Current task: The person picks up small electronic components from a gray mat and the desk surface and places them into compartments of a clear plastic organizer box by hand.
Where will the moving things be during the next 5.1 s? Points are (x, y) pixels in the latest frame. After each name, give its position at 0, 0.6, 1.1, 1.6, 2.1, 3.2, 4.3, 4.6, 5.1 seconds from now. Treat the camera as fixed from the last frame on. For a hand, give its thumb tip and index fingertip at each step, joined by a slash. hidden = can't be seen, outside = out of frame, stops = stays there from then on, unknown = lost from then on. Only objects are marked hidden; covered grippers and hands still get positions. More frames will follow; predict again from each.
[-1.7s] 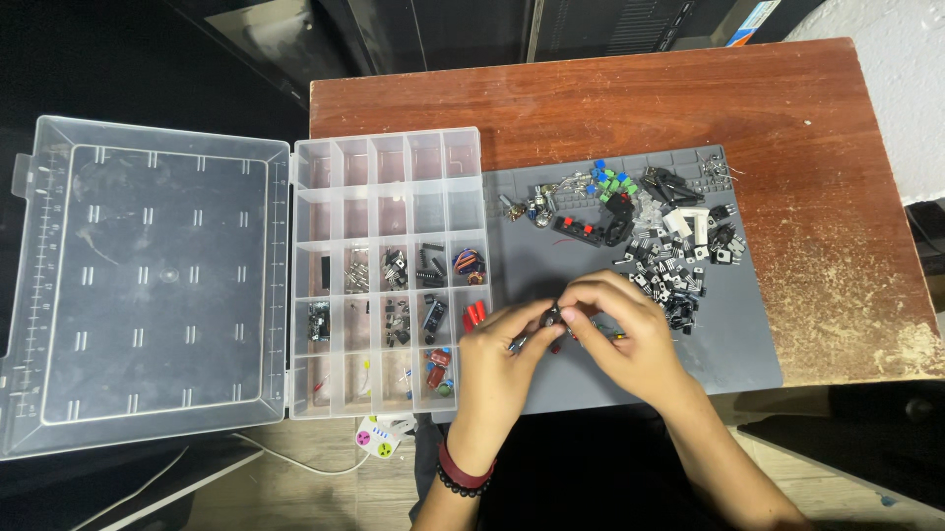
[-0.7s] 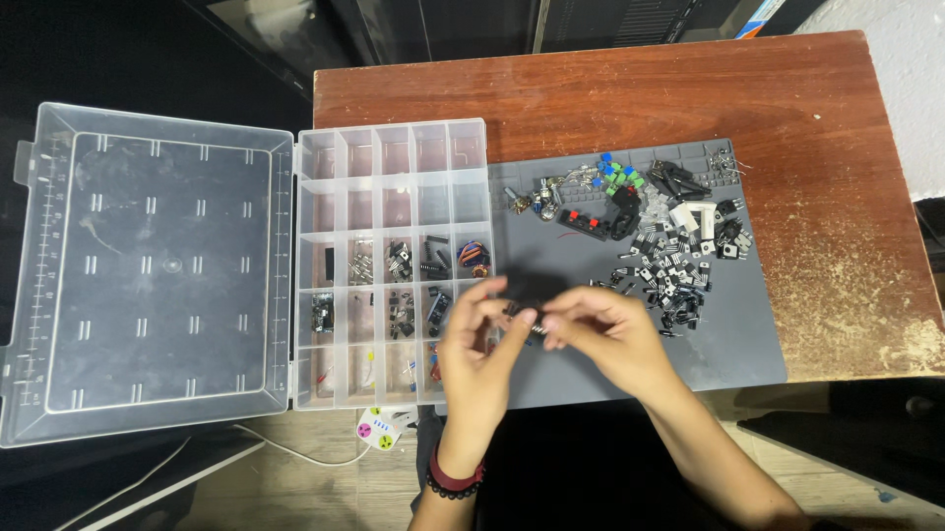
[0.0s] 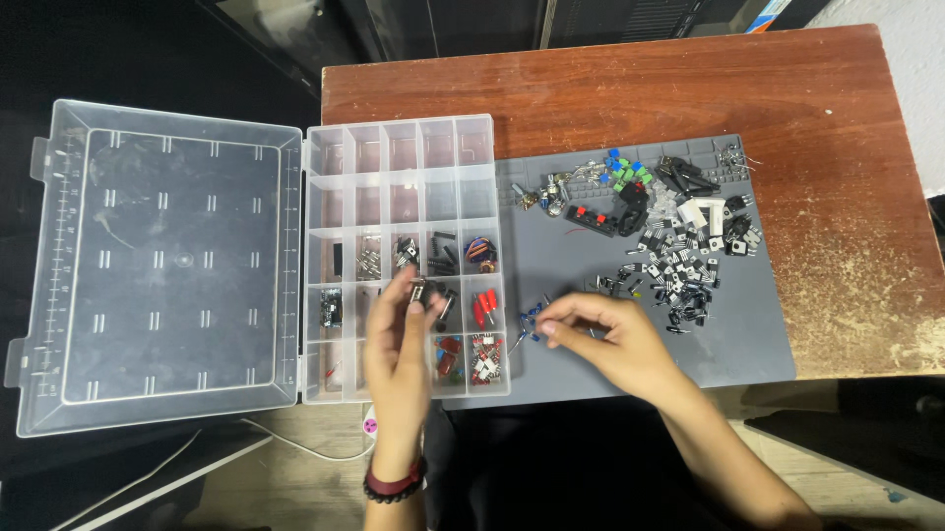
black rectangular component with metal pins: (419, 294) (315, 255) (331, 250) (343, 255) stops
black speaker terminal with red tabs: (591, 220) (591, 220) (591, 220) (598, 219) (588, 243) (588, 286) (584, 296) (579, 294) (570, 301)
left hand: (416, 308)/(413, 280) (322, 259)/(308, 250) (334, 263)/(332, 273) (379, 270)/(369, 266) (525, 296)/(511, 261) (563, 301)/(568, 280) (576, 307)/(577, 283) (574, 306)/(569, 278) (562, 297)/(561, 287)
right hand: (545, 330)/(536, 327) (573, 313)/(565, 309) (585, 312)/(578, 309) (616, 240)/(624, 222) (597, 259)/(600, 237) (601, 305)/(605, 271) (603, 292)/(592, 279) (587, 307)/(588, 280) (576, 311)/(581, 291)

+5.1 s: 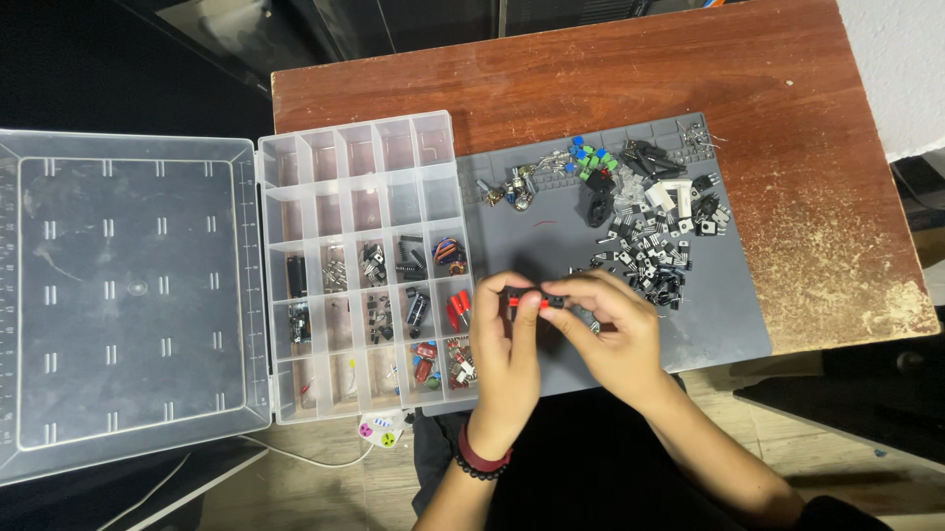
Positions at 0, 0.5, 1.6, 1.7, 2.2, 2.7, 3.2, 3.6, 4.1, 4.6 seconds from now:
black speaker terminal with red tabs: (537, 299) (551, 285) (550, 294) (548, 291) (544, 284) (532, 286) (531, 294) (534, 295) (538, 287) (545, 292)
left hand: (531, 296)/(529, 285) (547, 301)/(542, 276) (546, 303)/(550, 277) (544, 304)/(547, 276) (544, 297)/(526, 258) (538, 295)/(529, 266) (527, 296)/(522, 273) (530, 298)/(531, 276) (537, 299)/(534, 274) (554, 307)/(545, 266)
right hand: (547, 308)/(550, 287) (573, 293)/(565, 262) (569, 289)/(560, 281) (565, 292)/(559, 278) (541, 311)/(541, 298) (535, 322)/(533, 289) (537, 320)/(529, 287) (546, 309)/(535, 291) (543, 301)/(534, 284) (557, 292)/(546, 287)

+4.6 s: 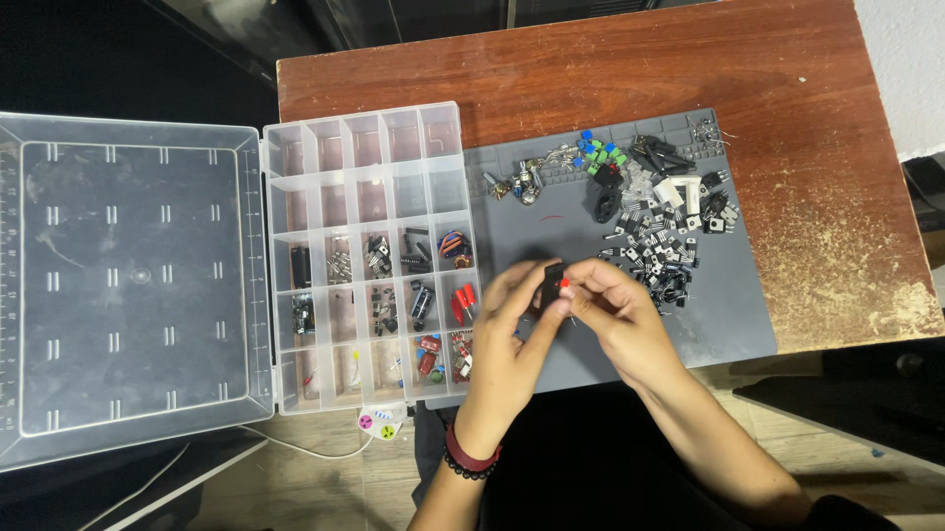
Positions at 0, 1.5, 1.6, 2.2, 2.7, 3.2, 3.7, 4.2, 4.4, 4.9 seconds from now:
black speaker terminal with red tabs: (552, 286) (549, 286) (551, 287) (542, 290) (543, 295) (538, 296) (540, 310) (541, 312) (542, 316) (541, 300)
left hand: (562, 301)/(553, 260) (558, 306)/(545, 265) (560, 307)/(551, 267) (534, 299)/(535, 268) (523, 294)/(533, 273) (528, 289)/(529, 272) (528, 295)/(534, 281) (521, 289)/(535, 285) (513, 287)/(533, 286) (535, 295)/(544, 275)
right hand: (563, 287)/(553, 282) (557, 287)/(546, 276) (559, 286)/(547, 279) (545, 303)/(536, 277) (549, 305)/(535, 285) (546, 326)/(536, 285) (545, 341)/(533, 305) (549, 329)/(540, 309) (551, 329)/(546, 314) (546, 314)/(541, 299)

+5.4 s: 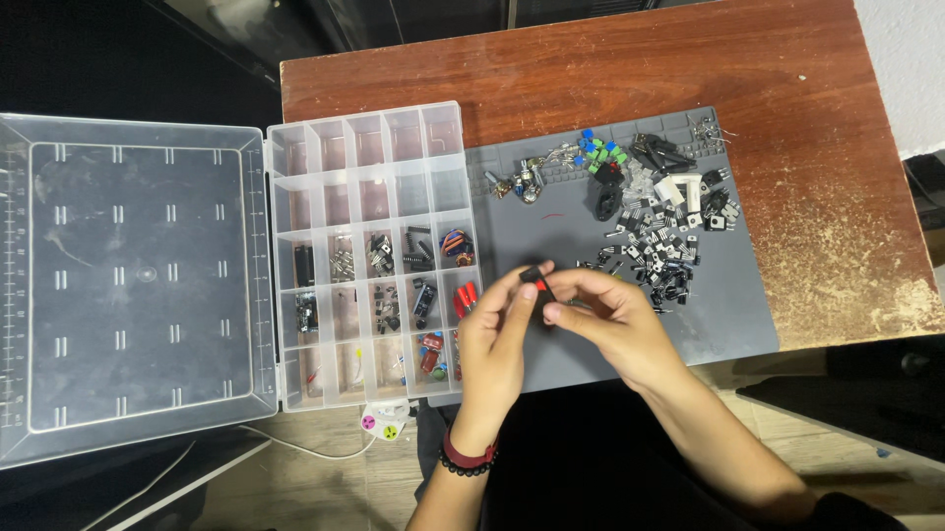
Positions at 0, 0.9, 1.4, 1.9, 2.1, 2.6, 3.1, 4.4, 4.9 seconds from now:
black speaker terminal with red tabs: (539, 292) (548, 287) (558, 281) (540, 286) (542, 285) (554, 293) (548, 299) (553, 291) (556, 298)
left hand: (529, 286)/(541, 265) (537, 300)/(530, 279) (552, 302)/(542, 277) (534, 289)/(531, 274) (540, 293)/(534, 276) (553, 306)/(548, 283) (531, 302)/(538, 289) stops
right hand: (542, 309)/(540, 283) (561, 300)/(562, 271) (569, 284)/(583, 279) (550, 295)/(554, 270) (552, 293)/(554, 276) (580, 276)/(600, 278) (558, 308)/(557, 295) (567, 300)/(566, 277) (573, 309)/(568, 285)

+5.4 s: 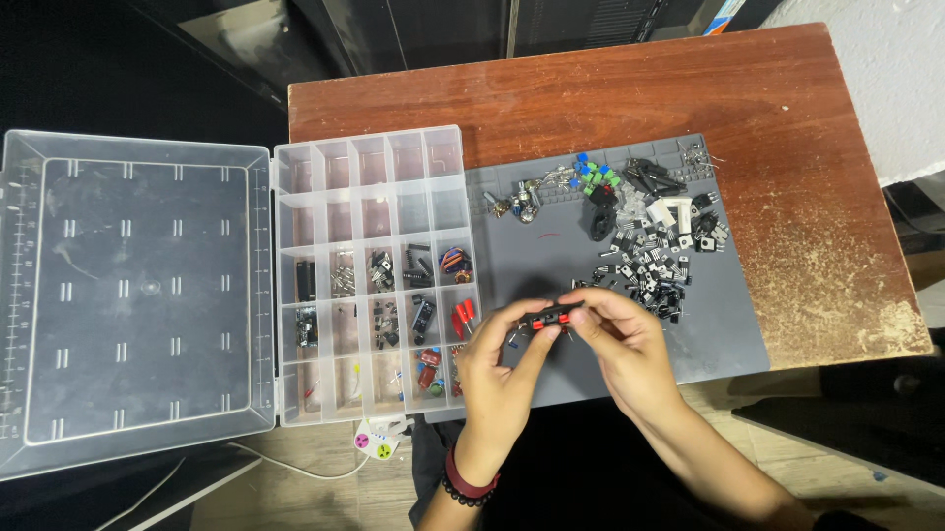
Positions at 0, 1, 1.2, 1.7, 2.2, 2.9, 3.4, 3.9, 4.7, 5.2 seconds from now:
left hand: (552, 327)/(544, 305) (550, 323)/(539, 296) (549, 320)/(540, 300) (551, 321)/(550, 303) (551, 316)/(543, 299) (552, 321)/(549, 308) (558, 322)/(536, 303) (548, 315)/(534, 285) (560, 317)/(546, 292) (559, 315)/(544, 293)

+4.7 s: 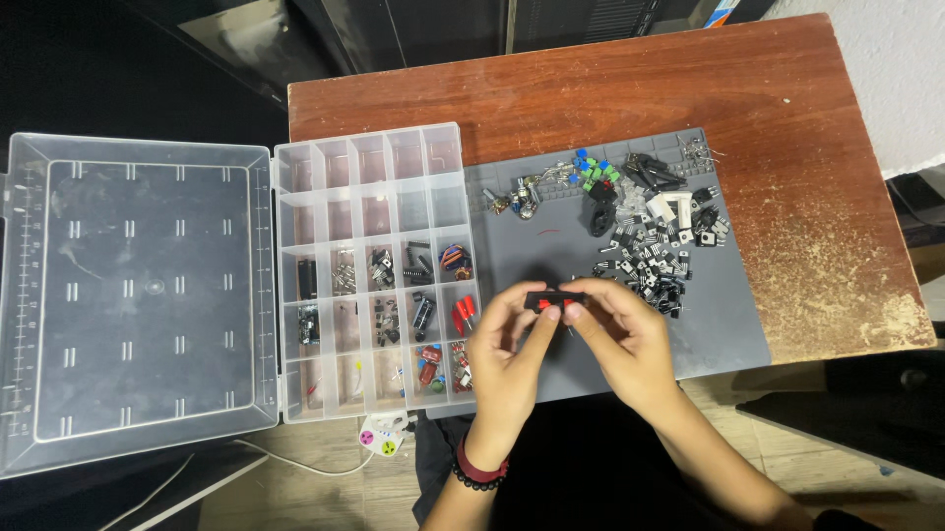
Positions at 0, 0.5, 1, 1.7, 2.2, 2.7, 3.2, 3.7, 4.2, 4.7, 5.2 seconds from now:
left hand: (558, 313)/(543, 288) (557, 311)/(542, 289) (543, 297)/(537, 288) (530, 300)/(538, 289) (545, 308)/(544, 286) (549, 311)/(542, 285) (553, 310)/(544, 290) (535, 302)/(534, 287) (551, 311)/(539, 291) (534, 304)/(531, 292) (534, 304)/(540, 284)
right hand: (570, 307)/(562, 285) (569, 307)/(560, 288) (563, 309)/(556, 292) (574, 300)/(565, 286) (570, 299)/(560, 280) (564, 306)/(555, 289) (569, 301)/(562, 291) (555, 302)/(550, 277) (563, 306)/(556, 288) (550, 314)/(551, 292) (559, 306)/(556, 280)

